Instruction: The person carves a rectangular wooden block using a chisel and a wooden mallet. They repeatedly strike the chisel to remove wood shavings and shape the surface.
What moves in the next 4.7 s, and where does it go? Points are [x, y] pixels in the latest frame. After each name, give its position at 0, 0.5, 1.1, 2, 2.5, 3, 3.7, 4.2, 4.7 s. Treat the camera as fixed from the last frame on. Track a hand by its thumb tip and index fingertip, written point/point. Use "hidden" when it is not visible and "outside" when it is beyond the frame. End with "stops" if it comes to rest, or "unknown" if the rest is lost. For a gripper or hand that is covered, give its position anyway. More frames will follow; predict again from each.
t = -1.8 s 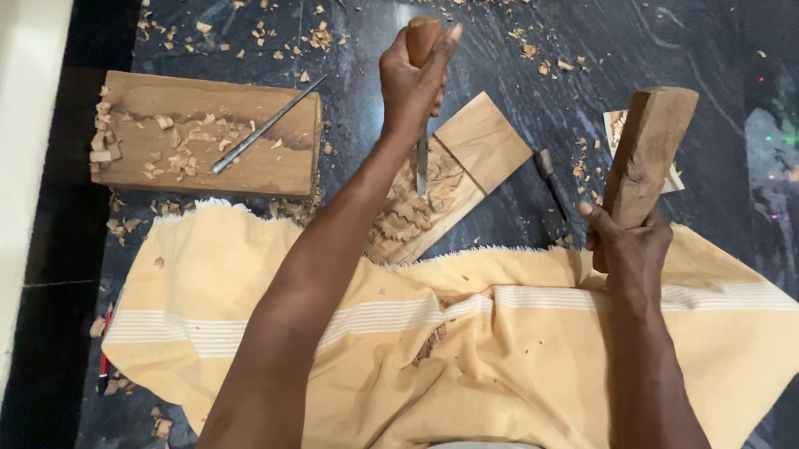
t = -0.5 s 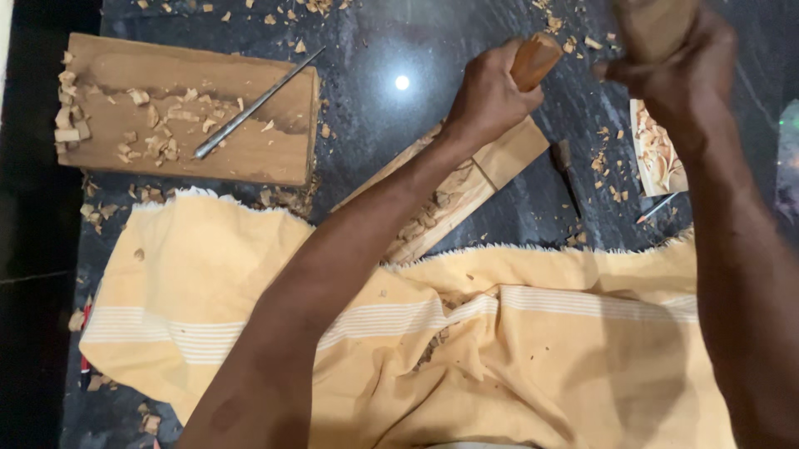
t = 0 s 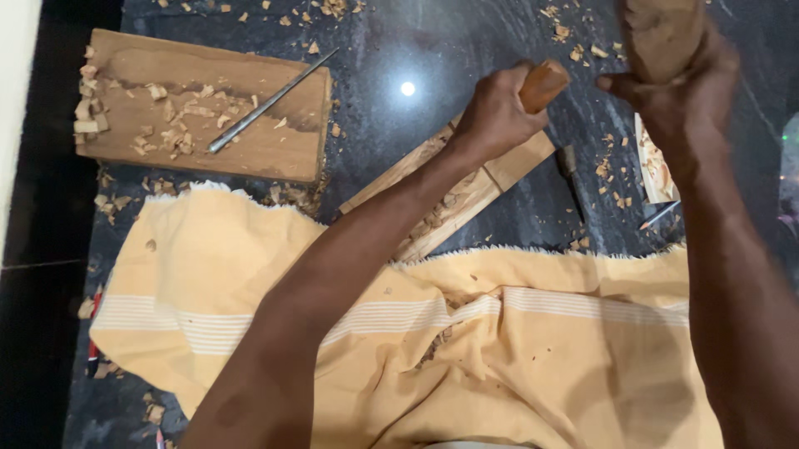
wooden-handled chisel: [537, 91] [471, 54] [486, 54] [518, 74] [532, 93] [479, 64] [491, 62] [528, 84] [539, 89]
wooden block mallet: [662, 37] [721, 118] [716, 120] [600, 49] [602, 58] [722, 91] [724, 92] [720, 73] [790, 48]
left hand: [544, 110]/[538, 86] [515, 42]/[504, 28] [529, 49]/[518, 43] [535, 86]/[529, 59] [546, 106]/[541, 76] [513, 61]/[497, 31] [522, 67]/[508, 50] [547, 100]/[547, 59] [550, 105]/[553, 56]
right hand: [607, 69]/[651, 22] [628, 176]/[688, 154] [621, 178]/[666, 169] [602, 104]/[647, 44] [632, 66]/[648, 43] [633, 150]/[693, 127] [629, 147]/[686, 124] [644, 94]/[698, 73] [734, 70]/[746, 70]

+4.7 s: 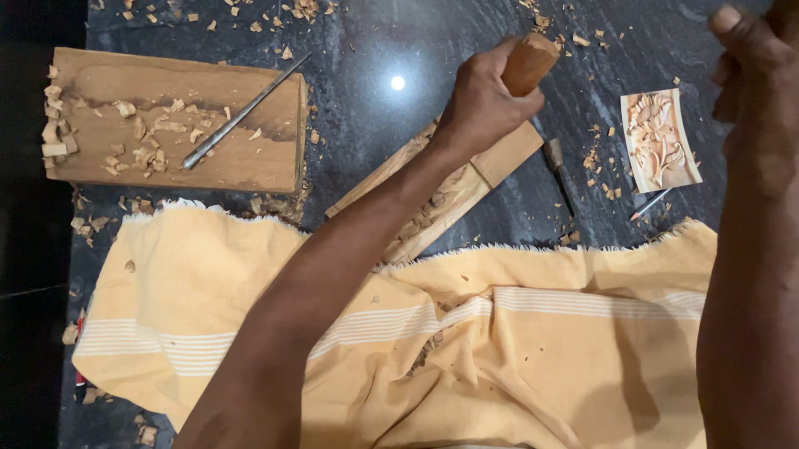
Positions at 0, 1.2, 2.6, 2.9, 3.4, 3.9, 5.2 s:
wooden-handled chisel: [523, 72] [478, 53] [502, 63] [500, 64] [512, 73] [524, 81] [521, 81]
wooden block mallet: [787, 15] [738, 139] [747, 126] [746, 128] [744, 121] [736, 65] [678, 65]
left hand: [536, 89]/[536, 37] [530, 45]/[511, 22] [544, 69]/[529, 46] [542, 69]/[525, 48] [534, 85]/[530, 45] [539, 97]/[533, 47] [531, 101]/[525, 65]
right hand: [727, 42]/[740, 42] [636, 182]/[681, 173] [648, 161]/[694, 154] [647, 161]/[695, 154] [647, 157]/[695, 147] [646, 91]/[678, 75] [596, 103]/[640, 67]

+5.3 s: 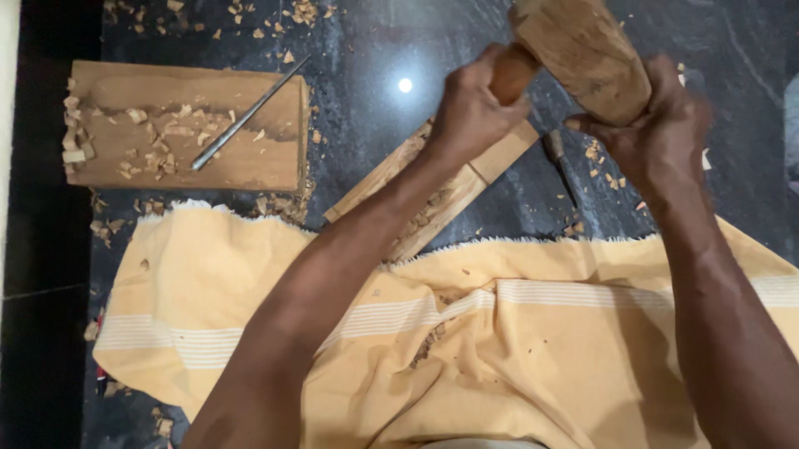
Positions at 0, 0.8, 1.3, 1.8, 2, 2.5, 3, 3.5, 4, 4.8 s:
wooden-handled chisel: [508, 80] [504, 85] [445, 33] [470, 52] [477, 57] [499, 59] [502, 70] [500, 70] [537, 114] [518, 84]
wooden block mallet: [589, 62] [613, 47] [690, 121] [695, 118] [696, 120] [700, 116] [703, 112] [699, 115] [704, 113] [663, 62]
left hand: [525, 95]/[520, 53] [525, 99]/[517, 54] [493, 9]/[482, 2] [514, 49]/[495, 36] [521, 57]/[502, 38] [541, 73]/[523, 45] [544, 84]/[523, 51] [541, 84]/[523, 53] [561, 138]/[554, 95] [537, 101]/[533, 57]
right hand: [586, 102]/[626, 65] [577, 99]/[637, 54] [602, 168]/[643, 161] [599, 167]/[640, 159] [599, 168]/[640, 159] [601, 165]/[643, 153] [601, 164]/[643, 154] [600, 168]/[640, 156] [602, 165]/[642, 153] [612, 99]/[629, 98]

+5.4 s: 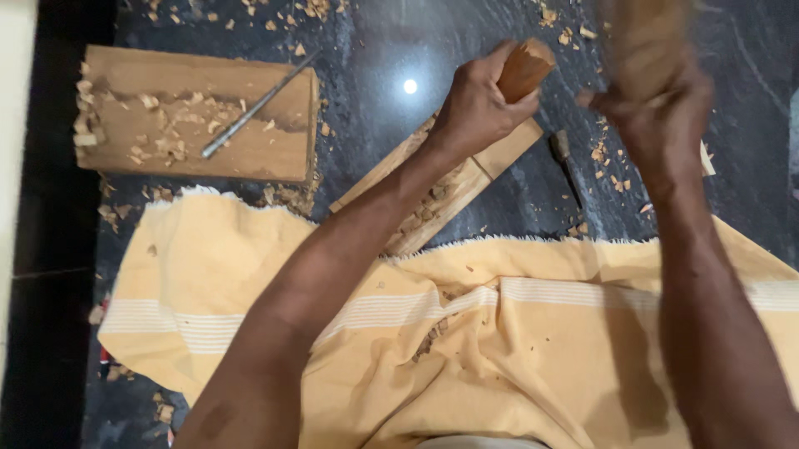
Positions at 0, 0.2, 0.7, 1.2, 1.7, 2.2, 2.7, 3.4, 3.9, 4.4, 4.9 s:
wooden-handled chisel: [519, 77] [513, 73] [504, 70] [496, 76] [469, 55] [481, 61] [498, 66] [527, 84] [494, 65] [496, 67] [519, 75]
wooden block mallet: [647, 47] [670, 38] [624, 16] [569, 19] [702, 102] [707, 100] [719, 89] [707, 52] [756, 81] [755, 68] [725, 40]
left hand: [535, 93]/[527, 55] [531, 89]/[522, 38] [523, 84]/[514, 35] [519, 83]/[515, 38] [510, 50]/[499, 29] [522, 61]/[511, 43] [535, 71]/[522, 50] [537, 104]/[536, 53] [524, 73]/[518, 34] [527, 77]/[522, 46] [531, 95]/[527, 41]
right hand: [617, 66]/[618, 62] [655, 32]/[634, 10] [564, 74]/[617, 10] [628, 26]/[647, 2] [603, 155]/[652, 140] [598, 151]/[650, 139] [602, 151]/[657, 128] [627, 86]/[666, 74] [653, 110]/[715, 102] [634, 120]/[699, 94] [616, 80]/[648, 64]

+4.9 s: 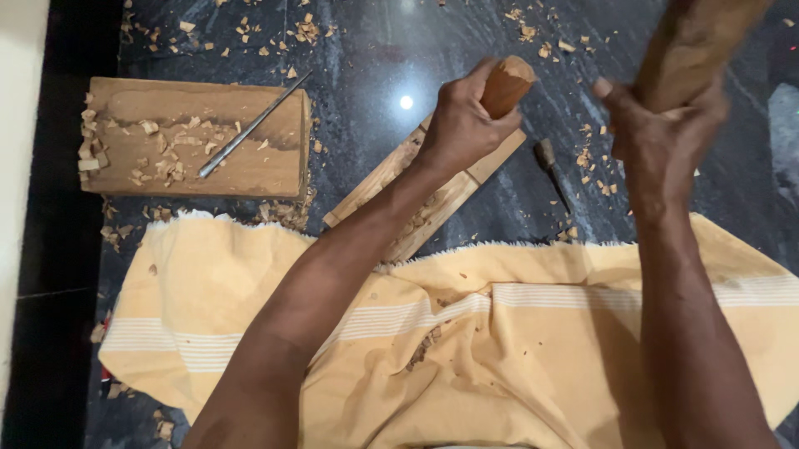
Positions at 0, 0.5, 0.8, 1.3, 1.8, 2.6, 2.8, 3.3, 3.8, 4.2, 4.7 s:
wooden-handled chisel: [502, 94] [499, 100] [503, 99] [498, 101] [489, 100] [419, 71] [429, 74] [475, 106] [482, 103] [458, 79] [449, 86]
wooden block mallet: [693, 52] [678, 55] [683, 48] [667, 59] [645, 53] [671, 117] [689, 106] [567, 51] [561, 52] [651, 60] [702, 89]
left hand: [514, 112]/[507, 61] [518, 115]/[509, 64] [516, 118]/[510, 69] [511, 120]/[502, 78] [504, 115]/[497, 75] [458, 53]/[451, 50] [465, 64]/[458, 52] [499, 113]/[491, 82] [498, 115]/[488, 77] [488, 91]/[486, 65] [479, 89]/[473, 71]
right hand: [593, 94]/[623, 78] [606, 80]/[649, 56] [592, 79]/[634, 65] [594, 85]/[634, 52] [644, 71]/[635, 68] [581, 173]/[626, 154] [585, 164]/[631, 152] [557, 94]/[612, 49] [550, 104]/[603, 49] [611, 92]/[652, 62] [606, 149]/[682, 110]

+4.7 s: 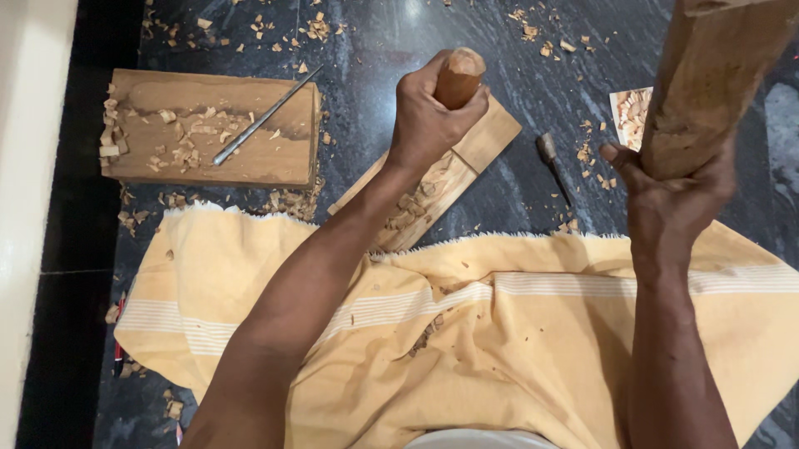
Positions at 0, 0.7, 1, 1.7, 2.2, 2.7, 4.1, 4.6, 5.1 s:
wooden-handled chisel: [456, 86] [471, 141] [449, 88] [443, 45] [459, 48] [498, 65] [486, 70] stops
wooden block mallet: [702, 90] [530, 115] [601, 113] [589, 184] [591, 174] [614, 23] [555, 35] [571, 22] [596, 21]
left hand: [484, 88]/[479, 72] [500, 142]/[493, 122] [468, 89]/[470, 68] [484, 19]/[475, 21] [498, 41]/[482, 30] [509, 81]/[507, 46] [503, 83]/[500, 52] [500, 83]/[496, 52] [497, 80]/[492, 47]
right hand: [608, 148]/[682, 110] [572, 142]/[613, 116] [570, 179]/[614, 149] [550, 221]/[564, 225] [549, 216]/[570, 214] [561, 70]/[611, 11] [550, 92]/[583, 42] [544, 84]/[578, 31] [559, 52]/[577, 18]

